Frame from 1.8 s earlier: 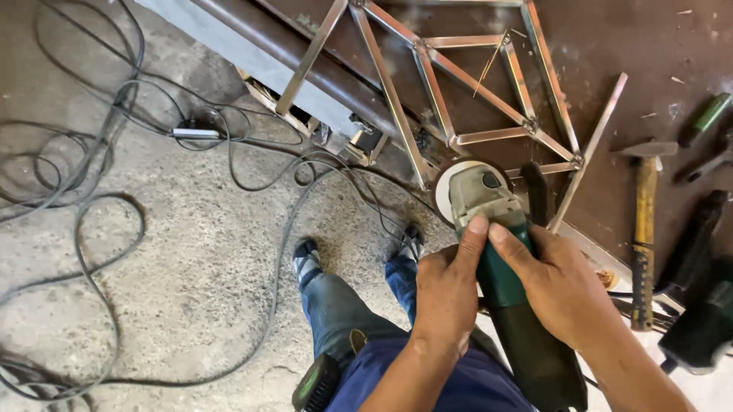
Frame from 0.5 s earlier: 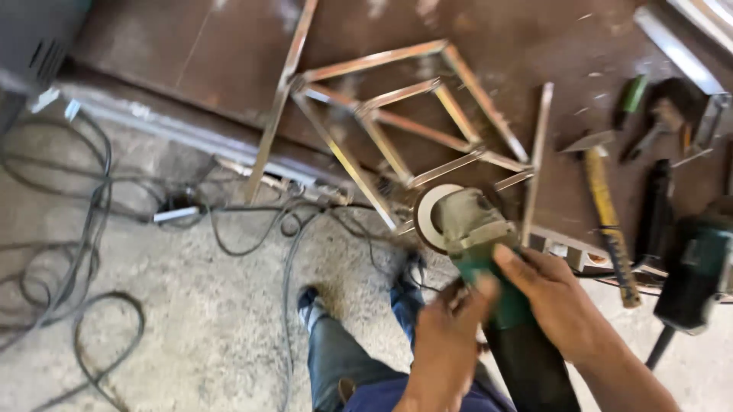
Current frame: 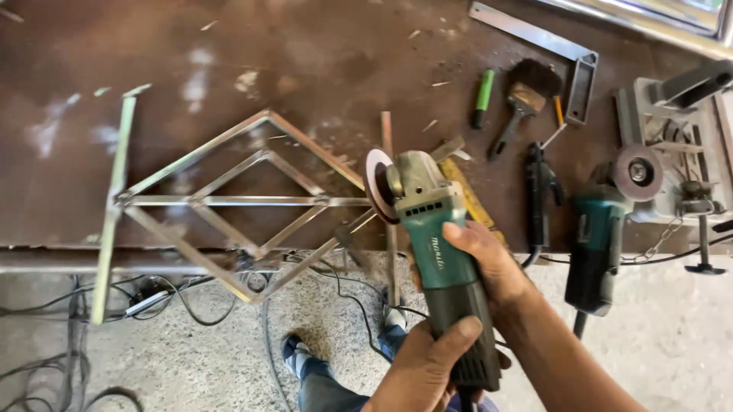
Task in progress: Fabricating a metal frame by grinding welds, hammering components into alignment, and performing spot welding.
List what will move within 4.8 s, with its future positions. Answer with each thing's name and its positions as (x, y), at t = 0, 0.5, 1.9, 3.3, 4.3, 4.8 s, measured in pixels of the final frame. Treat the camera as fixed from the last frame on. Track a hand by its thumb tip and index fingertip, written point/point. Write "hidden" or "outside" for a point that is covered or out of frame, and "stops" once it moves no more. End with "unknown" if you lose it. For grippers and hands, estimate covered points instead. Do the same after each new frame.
teal and black Makita angle grinder with brown disc: (441, 261) (416, 205) (423, 156) stops
hammer with yellow handle: (467, 197) (447, 214) (577, 287) (339, 341) (331, 334) (369, 331)
left hand: (469, 320)/(484, 333) (455, 250)/(434, 266) (456, 175)/(456, 172) (263, 300)/(263, 293) (260, 298)/(269, 292) (240, 274)/(237, 285)
right hand: (453, 232)/(422, 238) (455, 234)/(471, 231) (560, 322)/(554, 319) (324, 372)/(340, 393) (318, 362)/(339, 381) (356, 371)/(375, 387)

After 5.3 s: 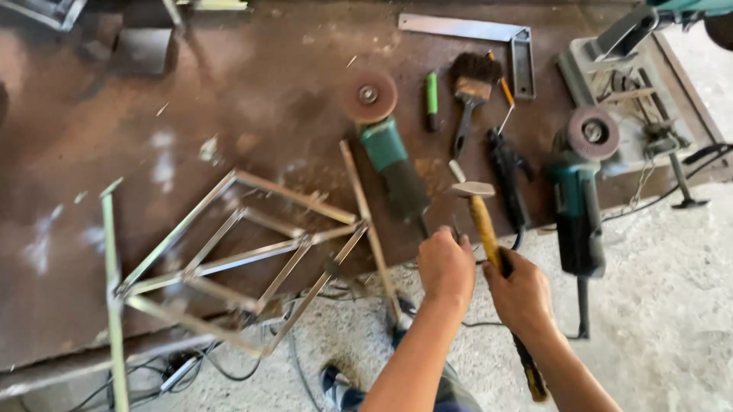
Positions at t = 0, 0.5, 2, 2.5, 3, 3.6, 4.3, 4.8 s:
hammer with yellow handle: (493, 254) (479, 226) stops
black welding electrode holder: (507, 177) (529, 188) hidden (504, 333) (536, 276) (369, 345) (351, 358) (300, 365)
left hand: (466, 241)/(456, 243) (436, 314)/(422, 306) (413, 156)/(411, 163) (423, 144)/(418, 151) (436, 228)/(433, 221) outside outside outside
right hand: (486, 268)/(498, 255) (526, 222)/(542, 219) unknown

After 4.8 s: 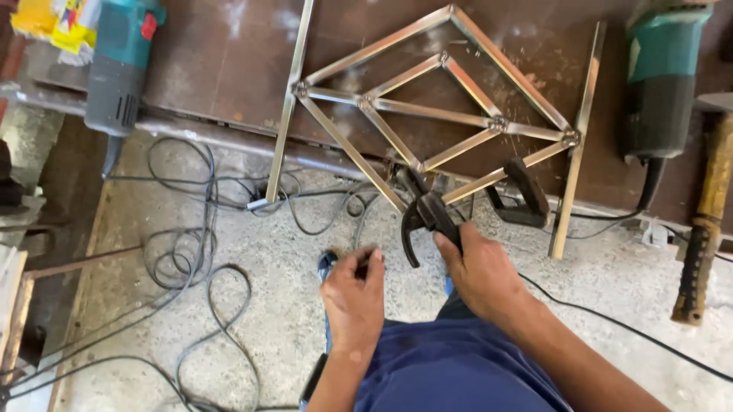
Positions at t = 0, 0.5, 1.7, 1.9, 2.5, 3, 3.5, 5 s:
black welding electrode holder: (433, 217) (434, 217) (458, 274) (457, 273) (453, 265) stops
left hand: (378, 259)/(374, 252) (381, 252)/(377, 247) (394, 234)/(387, 233) stops
right hand: (441, 239)/(460, 254) (441, 242)/(455, 248) (465, 309)/(470, 313) (465, 307)/(465, 304) (463, 300)/(465, 302) stops

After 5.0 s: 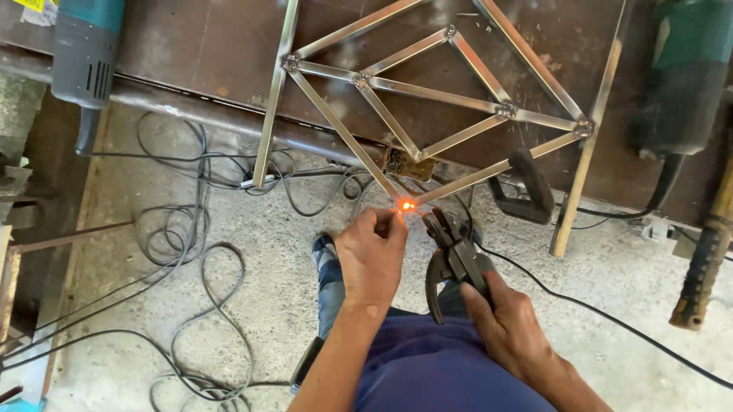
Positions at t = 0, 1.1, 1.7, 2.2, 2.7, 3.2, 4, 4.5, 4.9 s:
teal and black Makita angle grinder with brown disc: (688, 66) (688, 66) (688, 66) (688, 66) (688, 66) (688, 66) outside outside hidden
black welding electrode holder: (458, 256) (473, 271) (460, 257) (466, 265) (642, 262) outside outside outside outside
left hand: (396, 222)/(390, 223) (381, 235)/(381, 241) (362, 222)/(364, 249) (359, 230)/(363, 239) (352, 224)/(348, 240) (536, 173)/(516, 188) outside/(709, 82) unknown
right hand: (468, 292)/(468, 298) (478, 298)/(469, 281) (470, 293)/(466, 280) (469, 294)/(466, 299) (609, 313)/(592, 298) outside (726, 317)/outside outside outside

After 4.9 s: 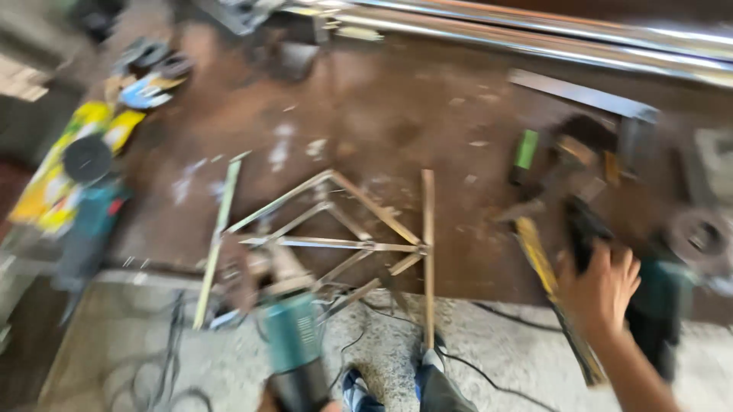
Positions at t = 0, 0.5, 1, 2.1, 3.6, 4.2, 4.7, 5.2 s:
teal and black Makita angle grinder with brown disc: (440, 250) (423, 289) (415, 312) (404, 344) (398, 343) (397, 337) (393, 342) (393, 341)
black welding electrode holder: (584, 235) (570, 261) stops
right hand: (562, 268)/(590, 256) (436, 294)/(412, 280) (407, 316)/(396, 291) (397, 358)/(416, 329) (395, 356)/(414, 327) (393, 348)/(414, 323) (392, 355)/(413, 324) (389, 358)/(410, 319)

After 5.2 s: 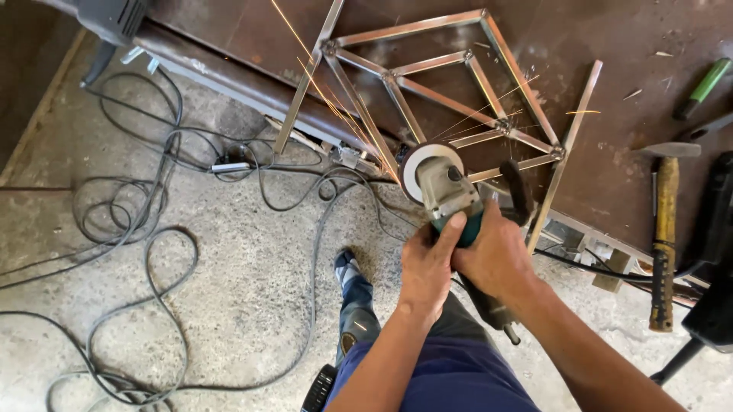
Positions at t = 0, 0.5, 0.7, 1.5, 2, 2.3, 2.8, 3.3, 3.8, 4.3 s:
teal and black Makita angle grinder with brown disc: (462, 229) (466, 220) (470, 227) (459, 223) (474, 238) (475, 244) (477, 239) (479, 239) (483, 232) (473, 227)
left hand: (466, 210)/(460, 224) (443, 315)/(426, 309) (430, 303)/(411, 305) (445, 210)/(457, 238) (454, 218)/(471, 240) (457, 224)/(471, 249) (459, 223)/(474, 246) (460, 223)/(474, 247) (463, 215)/(478, 234) (450, 213)/(471, 231)
right hand: (448, 243)/(477, 217) (442, 235)/(482, 201) (442, 224)/(482, 193) (445, 228)/(476, 205) (460, 243)/(486, 236) (461, 246)/(480, 233) (461, 247)/(482, 236) (463, 247)/(482, 235) (466, 241)/(492, 235) (459, 234)/(485, 223)

